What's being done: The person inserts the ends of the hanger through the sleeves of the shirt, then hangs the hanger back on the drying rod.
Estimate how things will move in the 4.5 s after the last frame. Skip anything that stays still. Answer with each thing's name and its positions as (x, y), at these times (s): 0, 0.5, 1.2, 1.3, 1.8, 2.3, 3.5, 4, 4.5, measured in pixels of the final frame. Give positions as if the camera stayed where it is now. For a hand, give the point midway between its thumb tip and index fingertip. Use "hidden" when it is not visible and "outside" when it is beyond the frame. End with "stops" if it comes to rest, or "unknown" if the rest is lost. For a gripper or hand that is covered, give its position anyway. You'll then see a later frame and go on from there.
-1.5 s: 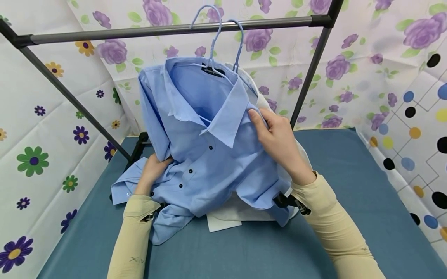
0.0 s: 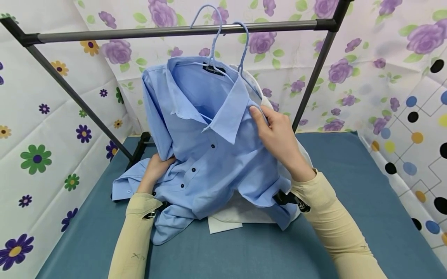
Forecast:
light blue shirt on a blue hanger: (211, 149) (211, 148) (217, 151) (217, 151) (216, 152) (215, 153) (242, 150) (263, 150) (261, 153)
white shirt on a blue hanger: (265, 102) (265, 102) (265, 102) (265, 102) (265, 102) (265, 102) (310, 113) (340, 115) (336, 118)
left hand: (172, 155) (173, 155) (170, 156) (167, 155) (158, 154) (150, 145) (182, 152) (198, 148) (198, 152)
right hand: (254, 119) (252, 119) (256, 133) (260, 136) (271, 143) (266, 135) (307, 132) (336, 134) (327, 134)

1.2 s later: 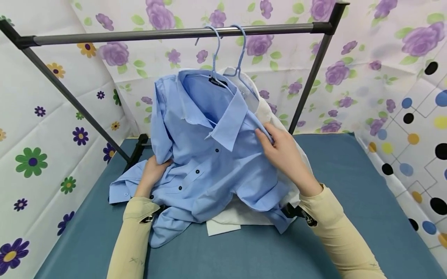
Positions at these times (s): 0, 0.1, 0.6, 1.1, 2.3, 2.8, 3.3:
light blue shirt on a blue hanger: (214, 153) (215, 153) (214, 154) (212, 155) (240, 151) (260, 152) (259, 155)
white shirt on a blue hanger: (267, 113) (267, 113) (267, 113) (267, 113) (306, 115) (336, 117) (332, 120)
left hand: (168, 158) (165, 157) (156, 156) (148, 147) (180, 154) (196, 150) (196, 154)
right hand: (254, 135) (257, 138) (269, 145) (263, 137) (304, 134) (333, 136) (324, 135)

